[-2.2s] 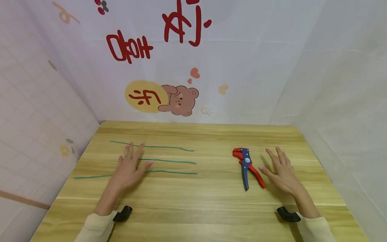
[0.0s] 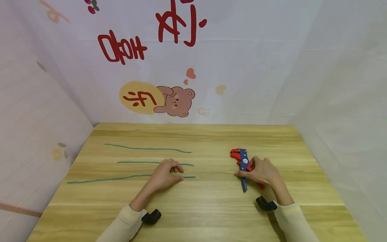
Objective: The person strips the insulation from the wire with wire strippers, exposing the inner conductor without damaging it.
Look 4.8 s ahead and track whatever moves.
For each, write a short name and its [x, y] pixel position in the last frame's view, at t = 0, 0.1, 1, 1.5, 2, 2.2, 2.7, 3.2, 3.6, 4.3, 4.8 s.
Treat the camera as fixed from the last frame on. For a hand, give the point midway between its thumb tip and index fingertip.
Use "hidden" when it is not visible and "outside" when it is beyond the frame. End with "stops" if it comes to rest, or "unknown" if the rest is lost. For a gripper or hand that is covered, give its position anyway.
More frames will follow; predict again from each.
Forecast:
red and blue wire stripper: [245, 164] [245, 165] [248, 166] [249, 165] [246, 166] [244, 164] [241, 163] [240, 160] [238, 159] [237, 161] [234, 161]
left hand: [183, 177] [182, 178] [182, 180] [182, 179] [182, 180] [182, 179] [182, 180] [181, 178] [180, 175] [181, 171] [182, 169]
right hand: [246, 173] [246, 173] [246, 178] [250, 178] [248, 178] [242, 176] [236, 173] [237, 169] [234, 169] [232, 173] [229, 175]

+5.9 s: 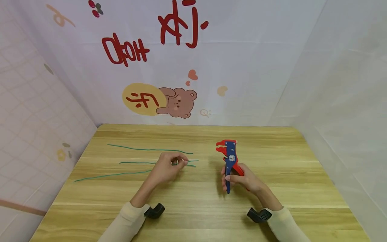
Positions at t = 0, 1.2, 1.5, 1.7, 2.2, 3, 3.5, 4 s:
red and blue wire stripper: [232, 162] [229, 161] [228, 161] [227, 161] [226, 157] [221, 159] stops
long green wire: [136, 172] [144, 163] [147, 162] [148, 161] [152, 156] stops
left hand: [187, 163] [192, 151] [193, 150] [193, 149] [196, 143] [196, 145] stops
right hand: [226, 178] [222, 177] [221, 177] [220, 177] [217, 172] [214, 173] stops

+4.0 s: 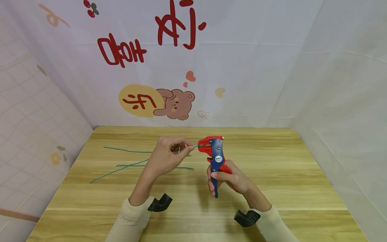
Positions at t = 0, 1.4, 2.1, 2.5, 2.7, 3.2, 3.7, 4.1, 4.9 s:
right hand: [211, 178] [204, 180] [204, 181] [204, 180] stops

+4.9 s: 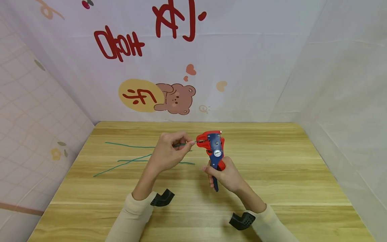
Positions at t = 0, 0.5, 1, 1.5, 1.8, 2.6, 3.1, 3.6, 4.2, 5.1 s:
red and blue wire stripper: [216, 157] [216, 157] [216, 157] [215, 157] [215, 157] [215, 156] [215, 155] [248, 139] [243, 141] [242, 141]
long green wire: [148, 155] [147, 155] [147, 155] [146, 154] [145, 155] [145, 153] [144, 154] [124, 153] [136, 154] [140, 161]
left hand: [193, 146] [192, 147] [193, 148] [191, 147] [190, 147] [189, 147] [188, 148] [165, 140] [179, 148] [187, 158]
right hand: [206, 173] [205, 173] [205, 173] [204, 173] [203, 173] [204, 173] [205, 173] [232, 152] stops

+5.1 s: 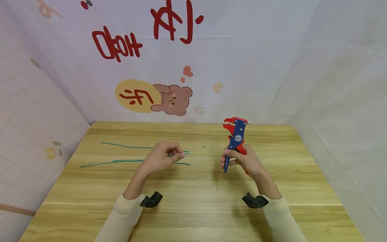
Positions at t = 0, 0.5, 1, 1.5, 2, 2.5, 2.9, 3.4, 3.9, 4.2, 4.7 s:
long green wire: [135, 161] [136, 164] [137, 170] [136, 175] [137, 176] stops
left hand: [183, 158] [183, 162] [183, 169] [182, 178] [182, 180] [182, 177] [181, 169] [183, 165] [184, 166] [184, 162] [183, 158]

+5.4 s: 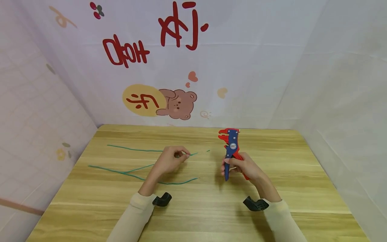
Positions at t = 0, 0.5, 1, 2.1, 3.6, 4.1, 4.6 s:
red and blue wire stripper: [232, 150] [231, 152] [228, 155] [225, 158] [223, 161] stops
short green wire: [158, 163] [162, 163] [166, 162] [161, 155] stops
left hand: [189, 157] [193, 156] [197, 153] [195, 148] [197, 152] stops
right hand: [225, 163] [224, 166] [221, 170] [218, 175] [215, 178] stops

